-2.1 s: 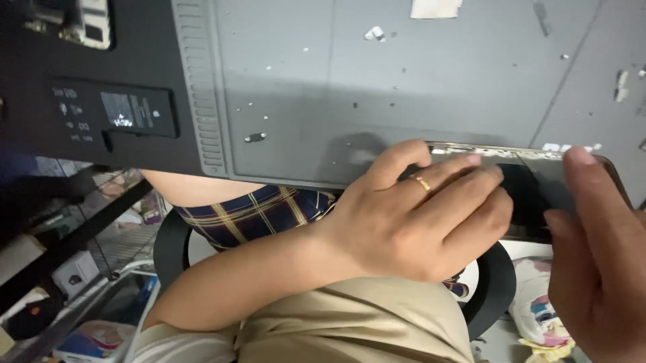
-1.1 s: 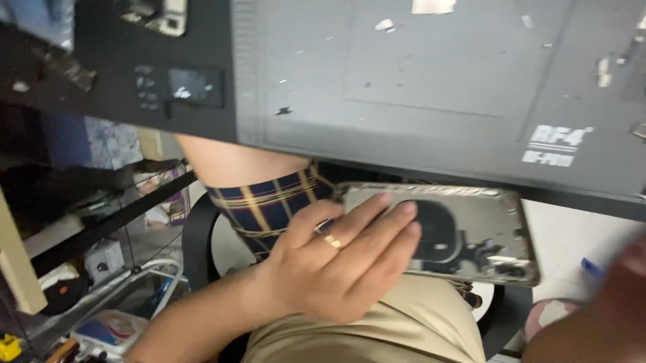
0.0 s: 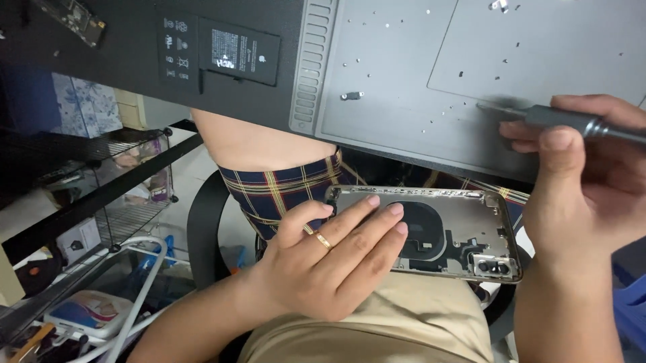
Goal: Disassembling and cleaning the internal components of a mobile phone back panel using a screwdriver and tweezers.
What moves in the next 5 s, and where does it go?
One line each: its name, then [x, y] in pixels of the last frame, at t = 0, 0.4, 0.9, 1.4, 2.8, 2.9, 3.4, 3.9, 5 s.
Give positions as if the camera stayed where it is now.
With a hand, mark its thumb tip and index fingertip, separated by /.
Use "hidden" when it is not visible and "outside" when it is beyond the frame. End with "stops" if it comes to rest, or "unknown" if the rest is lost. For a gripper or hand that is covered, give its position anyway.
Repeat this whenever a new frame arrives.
phone back housing: [424, 233] [429, 236] [440, 235] [515, 209] [496, 198] stops
grey precision screwdriver: [570, 121] [576, 120] [588, 141] [618, 294] [510, 211] [510, 211] [509, 208] [508, 207] [502, 199]
left hand: [398, 240]/[401, 231] [405, 241]/[405, 234] [416, 241]/[412, 235] [497, 225]/[485, 216] [475, 208]/[461, 203] [471, 204]/[460, 204] [474, 206]/[462, 207] [476, 209]/[463, 207] [468, 204]/[463, 203]
right hand: [558, 121]/[563, 106] [571, 118]/[570, 103] [582, 154]/[590, 124] outside/[611, 274] [520, 227]/[520, 205] [518, 226]/[517, 206] [515, 226]/[518, 204] [517, 226]/[518, 205] [534, 219]/[508, 198]

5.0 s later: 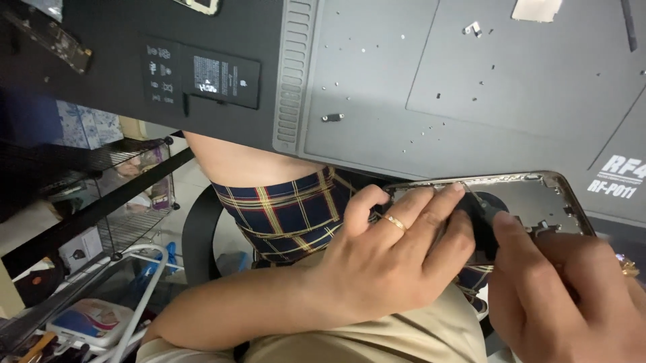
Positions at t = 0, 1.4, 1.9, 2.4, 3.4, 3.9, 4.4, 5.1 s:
phone back housing: [489, 222] [459, 212] [457, 212] [459, 211] [463, 213] [460, 213] [476, 216] [482, 228]
grey precision screwdriver: [496, 219] hidden [516, 231] [501, 227] [505, 226] [500, 223] [495, 220] [486, 216]
left hand: [458, 228]/[454, 226] [442, 223]/[439, 219] [436, 218]/[437, 218] [438, 223]/[437, 221] [439, 230]/[443, 218] [436, 240]/[443, 216] [454, 231]/[450, 223] [449, 226]/[456, 227]

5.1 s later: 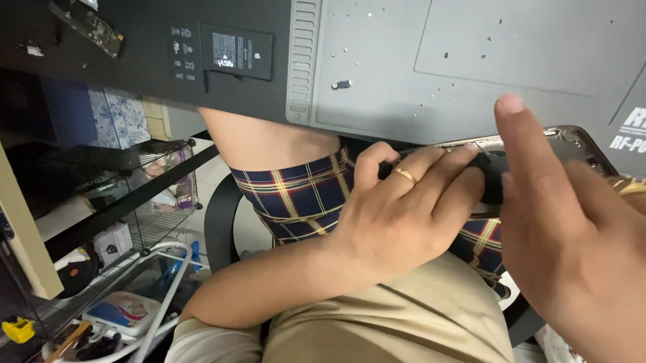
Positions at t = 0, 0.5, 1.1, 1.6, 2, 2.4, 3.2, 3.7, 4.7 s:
phone back housing: [495, 176] [494, 175] [493, 176] [498, 173] [504, 177] [501, 178] [428, 236] [428, 235] [447, 243]
grey precision screwdriver: [500, 169] [505, 176] [513, 178] [553, 140] [585, 110] [609, 86] [549, 87] [567, 99] [598, 108]
left hand: [461, 178]/[468, 179] [466, 175]/[465, 180] [458, 170]/[459, 185] [452, 164]/[451, 186] [459, 170]/[458, 187] [470, 177]/[453, 194] [402, 237]/[380, 251] [402, 234]/[382, 246] [423, 244]/[401, 254]
right hand: [531, 172]/[506, 114] [529, 187]/[513, 123] [531, 189]/[529, 120] unknown

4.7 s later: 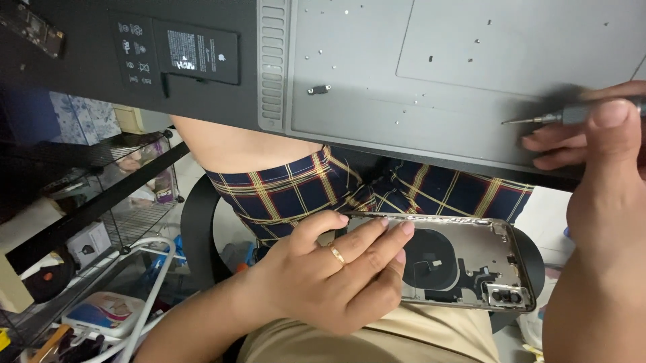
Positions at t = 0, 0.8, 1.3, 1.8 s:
phone back housing: [432, 262] [488, 221] [483, 199] [477, 201]
grey precision screwdriver: [585, 114] [534, 180] [500, 222] [484, 212]
left hand: [407, 263]/[385, 273] [452, 221]/[424, 255] [453, 207]/[428, 240] [440, 199]/[431, 224]

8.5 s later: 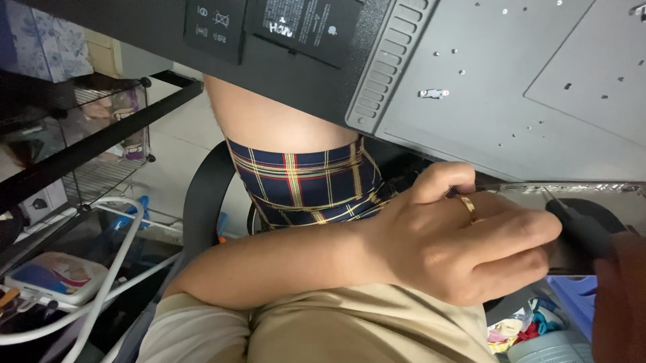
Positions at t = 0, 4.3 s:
phone back housing: [567, 228] [607, 252]
grey precision screwdriver: [589, 236] [599, 217]
left hand: [521, 241]/[495, 264] [541, 252]/[530, 264]
right hand: [606, 269]/[598, 261] [574, 252]/[581, 237]

